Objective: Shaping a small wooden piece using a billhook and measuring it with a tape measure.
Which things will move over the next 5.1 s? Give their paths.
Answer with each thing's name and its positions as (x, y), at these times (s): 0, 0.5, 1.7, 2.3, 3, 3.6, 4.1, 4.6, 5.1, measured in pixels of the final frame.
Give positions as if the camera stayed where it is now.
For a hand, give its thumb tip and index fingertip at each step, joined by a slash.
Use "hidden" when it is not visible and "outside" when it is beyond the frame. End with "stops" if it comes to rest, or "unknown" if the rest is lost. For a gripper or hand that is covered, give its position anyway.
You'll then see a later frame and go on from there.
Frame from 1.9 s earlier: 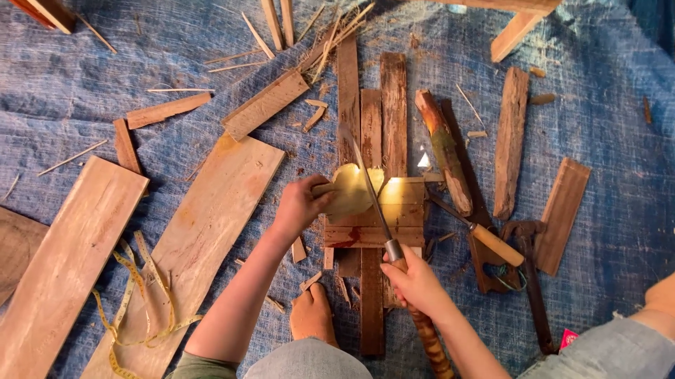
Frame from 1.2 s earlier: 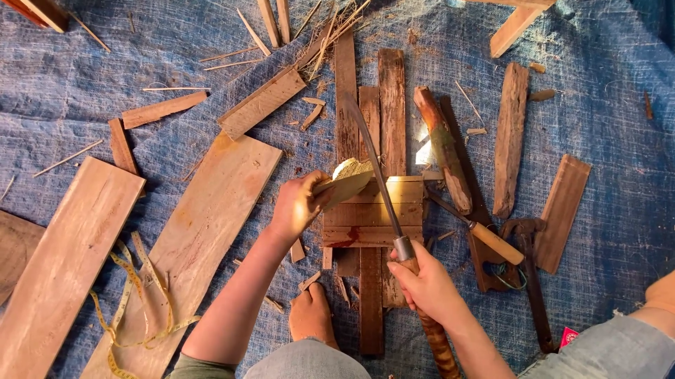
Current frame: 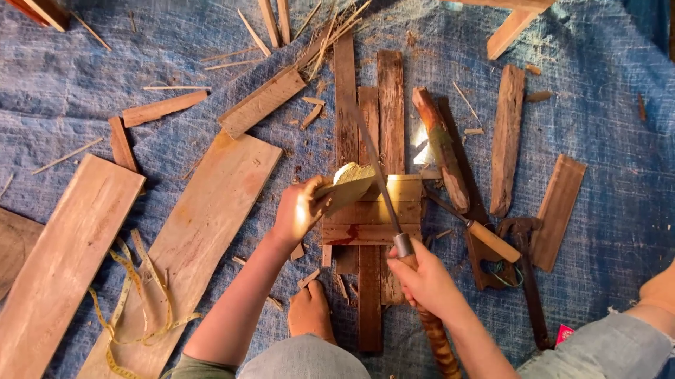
billhook with wooden handle: (402, 242) (408, 242) (392, 245) (399, 239) (398, 247) (404, 248) (408, 245) (412, 250) (412, 252)
left hand: (332, 194)/(332, 188) (329, 197)/(327, 198) (332, 201)/(327, 193) (332, 202)/(327, 197) (327, 204)/(324, 198) (334, 205)/(321, 205) (332, 207)/(320, 204) (329, 210)/(320, 206) (328, 213)/(322, 205)
right hand: (391, 263)/(389, 257) (396, 263)/(395, 254) (385, 267)/(384, 263) (400, 258)/(409, 237) (387, 269)/(387, 264) (391, 268)/(393, 265) (397, 265)/(398, 259) (399, 271)/(398, 264) (398, 274)/(400, 271)

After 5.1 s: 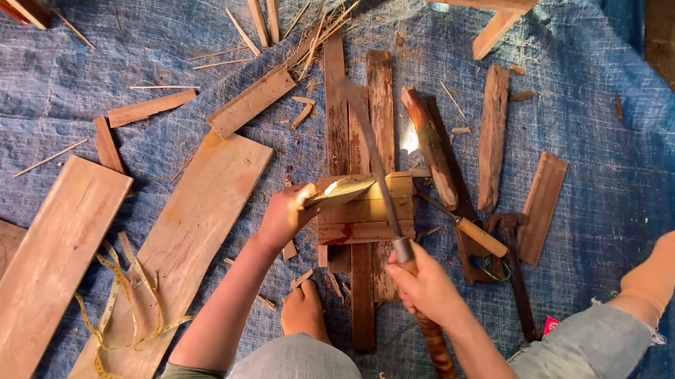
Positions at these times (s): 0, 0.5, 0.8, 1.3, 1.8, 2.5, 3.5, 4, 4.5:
small shaped pale wooden piece: (341, 191) (342, 192) (341, 193) (346, 200) (343, 205) (361, 230) (371, 212) (373, 213) (383, 223)
billhook with wooden handle: (402, 246) (385, 247) (390, 248) (414, 252) (425, 263) stops
left hand: (318, 210)/(312, 201) (321, 207)/(312, 203) (324, 207)/(310, 205) (318, 215)/(322, 206) (321, 235)/(334, 222) (332, 224)/(321, 199) (330, 223)/(329, 214) (338, 235)/(333, 216) (348, 244)/(345, 229)
right hand: (389, 268)/(391, 265) (376, 267)/(379, 266) (384, 267)/(387, 258) (405, 271)/(411, 256) (416, 275)/(434, 254) (388, 231)/(387, 217) (419, 206)/(412, 191) (420, 200)/(413, 189) (425, 196)/(418, 186)

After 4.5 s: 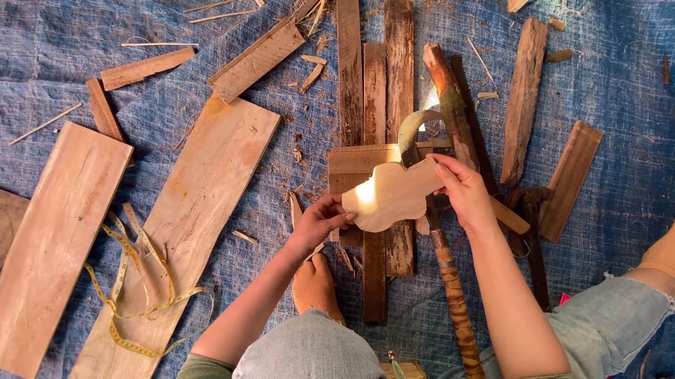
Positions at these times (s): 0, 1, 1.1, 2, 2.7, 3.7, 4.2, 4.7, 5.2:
small shaped pale wooden piece: (391, 195) (361, 185) (358, 186) (324, 180) (331, 176) (351, 177) (360, 177) stops
billhook with wooden handle: (438, 238) (437, 237) (439, 237) (399, 255) (401, 259) (409, 256) (413, 259) (431, 264) (420, 264)
left hand: (353, 216)/(351, 200) (333, 203)/(332, 200) (332, 205)/(330, 201) (303, 194)/(300, 181) (322, 192)/(318, 182) (338, 190)/(326, 186) (341, 192)/(336, 185) stops
right hand: (439, 167)/(432, 155) (414, 221)/(433, 192) (419, 218)/(430, 200) (385, 231)/(383, 226) (386, 241)/(379, 235) (399, 237)/(390, 234) (403, 237)/(392, 238) (417, 239)/(404, 238) (406, 238)/(393, 242)

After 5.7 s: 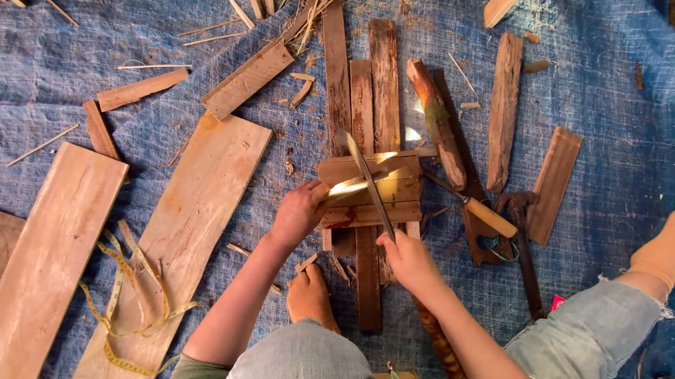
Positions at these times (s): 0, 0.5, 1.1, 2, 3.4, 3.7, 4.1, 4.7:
small shaped pale wooden piece: (352, 187) (353, 182) (354, 181) (352, 183) (370, 242) (367, 252) (371, 254) (367, 187)
billhook with wooden handle: (402, 262) (398, 256) (408, 258) (409, 258) (439, 255) (433, 256) (434, 255) (457, 252)
left hand: (333, 202)/(325, 199) (333, 199)/(326, 195) (333, 202)/(326, 196) (332, 203)/(326, 196) (363, 245)/(362, 207) (368, 224)/(366, 223) (367, 227)/(368, 229) (337, 190)/(351, 176)
right hand: (389, 239)/(380, 246) (386, 233)/(377, 239) (391, 232)/(382, 236) (392, 233)/(382, 236) (408, 220)/(410, 215) (400, 222)/(403, 216) (404, 223)/(405, 214) (431, 207)/(432, 196)

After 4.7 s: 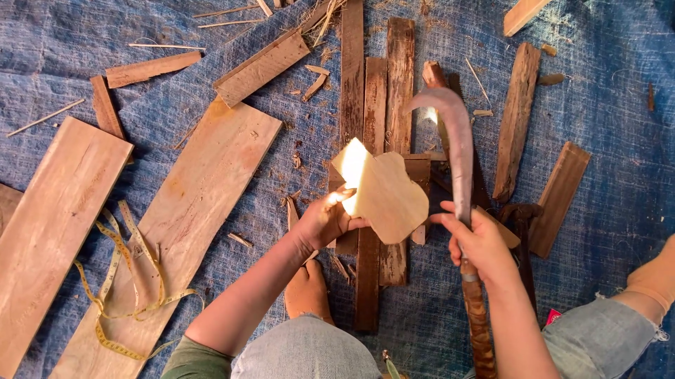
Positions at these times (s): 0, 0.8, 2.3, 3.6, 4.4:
small shaped pale wooden piece: (380, 191) (383, 231) (364, 169) (364, 172) (363, 180)
billhook with wooden handle: (467, 263) (442, 266) (408, 264) (420, 262) (412, 259)
left hand: (351, 191)/(364, 178) (355, 245)/(372, 197) (335, 186)/(325, 185) (334, 183)/(333, 177) (333, 200)/(334, 188)
right hand: (444, 216)/(444, 205) (418, 232)/(421, 236) (394, 235)/(384, 226) (407, 235)/(397, 229) (400, 216)/(382, 233)

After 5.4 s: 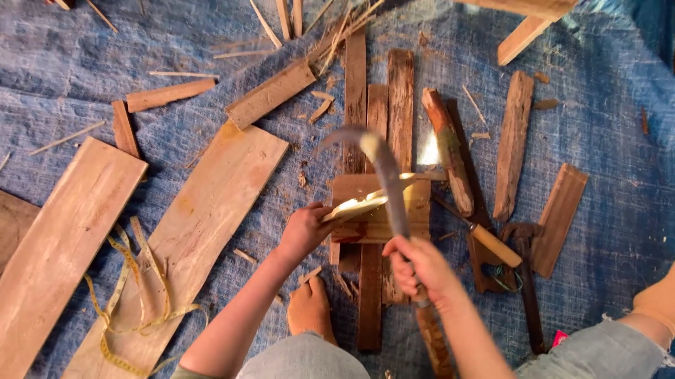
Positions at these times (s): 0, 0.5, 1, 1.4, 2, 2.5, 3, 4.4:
small shaped pale wooden piece: (364, 203) (365, 201) (366, 189) (358, 190) (357, 202) (348, 195) (343, 197) (358, 196)
billhook with wooden handle: (415, 280) (419, 280) (443, 292) (445, 297) (436, 276) (418, 287) (394, 278) (416, 283)
left hand: (341, 220)/(337, 212) (338, 220)/(338, 211) (339, 212)/(348, 186) (331, 206)/(335, 184) (329, 207)/(335, 203) (321, 202)/(325, 198) (315, 211)/(320, 198) (330, 207)/(339, 194)
right hand: (399, 237)/(387, 252) (401, 236)/(391, 248) (426, 252)/(410, 250) (428, 265)/(413, 259) (423, 261)/(410, 252) (411, 310)/(406, 296) (397, 281)/(390, 299) (419, 283)/(402, 293)

